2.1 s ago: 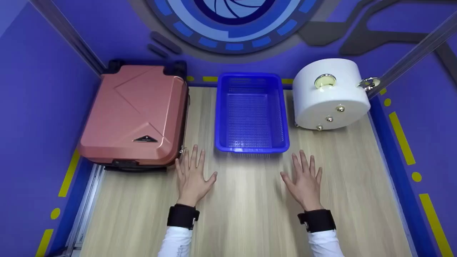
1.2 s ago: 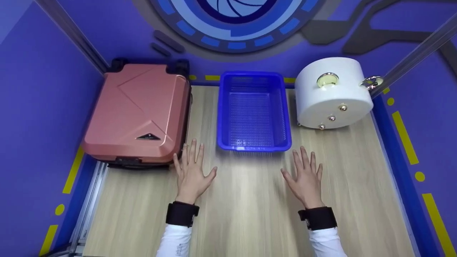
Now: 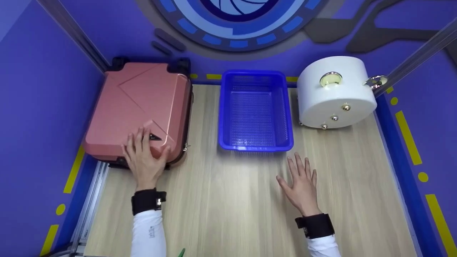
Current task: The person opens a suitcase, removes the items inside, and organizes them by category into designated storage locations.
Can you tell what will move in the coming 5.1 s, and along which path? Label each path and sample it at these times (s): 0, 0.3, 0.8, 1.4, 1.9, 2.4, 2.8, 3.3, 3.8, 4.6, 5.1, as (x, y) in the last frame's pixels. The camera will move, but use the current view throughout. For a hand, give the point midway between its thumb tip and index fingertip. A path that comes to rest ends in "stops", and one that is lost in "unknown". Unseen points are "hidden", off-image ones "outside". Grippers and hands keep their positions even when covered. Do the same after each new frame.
pink hard-shell suitcase: (140, 111) (141, 112) (149, 119) (151, 120) stops
left hand: (163, 141) (172, 142) (193, 140) (176, 146) unknown
right hand: (286, 170) (284, 172) (283, 174) (261, 170) (227, 165) (212, 148) (214, 147) (217, 146) (216, 144) (215, 141) (217, 145)

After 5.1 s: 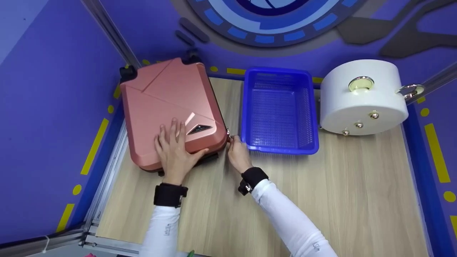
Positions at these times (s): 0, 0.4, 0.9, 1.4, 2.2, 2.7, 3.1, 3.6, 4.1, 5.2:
left hand: (198, 139) (198, 139) (199, 139) (206, 136) (188, 145) (186, 147) (189, 146) (193, 144) (202, 138) (194, 155)
right hand: (233, 142) (234, 146) (234, 152) (233, 157) (231, 154) (231, 155) (233, 152) (232, 153) (227, 157) (226, 160)

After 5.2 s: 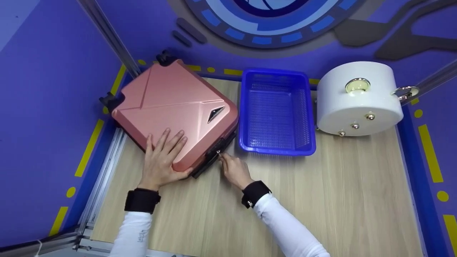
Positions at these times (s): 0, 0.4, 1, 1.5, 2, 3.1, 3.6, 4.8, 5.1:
left hand: (192, 156) (192, 155) (198, 152) (206, 145) (215, 137) (201, 146) (204, 146) (214, 138) (215, 137)
right hand: (223, 161) (223, 162) (225, 158) (226, 158) (229, 158) (231, 158) (232, 158) (236, 158) (237, 159)

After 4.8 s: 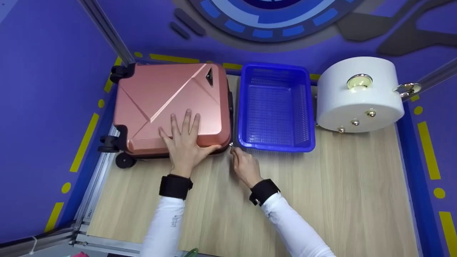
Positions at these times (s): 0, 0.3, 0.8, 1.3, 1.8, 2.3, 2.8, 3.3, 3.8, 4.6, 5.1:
left hand: (212, 135) (213, 133) (214, 133) (214, 131) (213, 132) (199, 136) (180, 135) (183, 134) (188, 131) (196, 129) (187, 137)
right hand: (235, 155) (235, 155) (234, 159) (224, 163) (224, 162) (224, 162) (225, 162) (227, 159) (229, 152) stops

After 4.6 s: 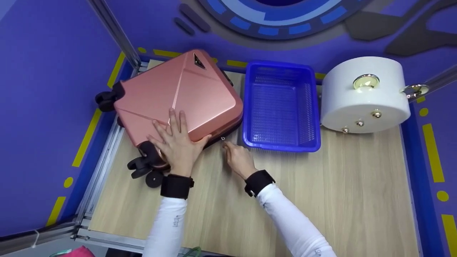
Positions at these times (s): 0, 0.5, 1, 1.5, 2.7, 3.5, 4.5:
left hand: (200, 127) (190, 135) (183, 140) (182, 140) (227, 149) (214, 158) (176, 178)
right hand: (228, 149) (229, 150) (229, 150) (222, 153) (231, 120) stops

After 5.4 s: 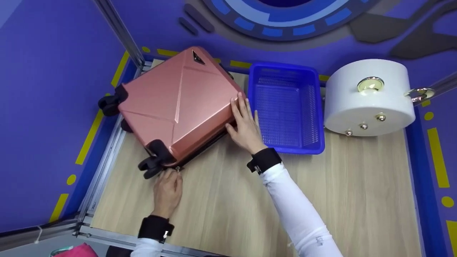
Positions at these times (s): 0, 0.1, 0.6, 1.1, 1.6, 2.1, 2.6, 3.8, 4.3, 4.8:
pink hard-shell suitcase: (183, 106) (184, 105) (189, 102) (191, 102) stops
left hand: (183, 180) (189, 179) (216, 172) (223, 165) (216, 172) (202, 181) (181, 170) (202, 172) (199, 173) (190, 172)
right hand: (233, 114) (233, 113) (217, 133) (205, 145) (206, 144) (207, 144) (207, 144) (234, 131) (230, 135) (233, 136)

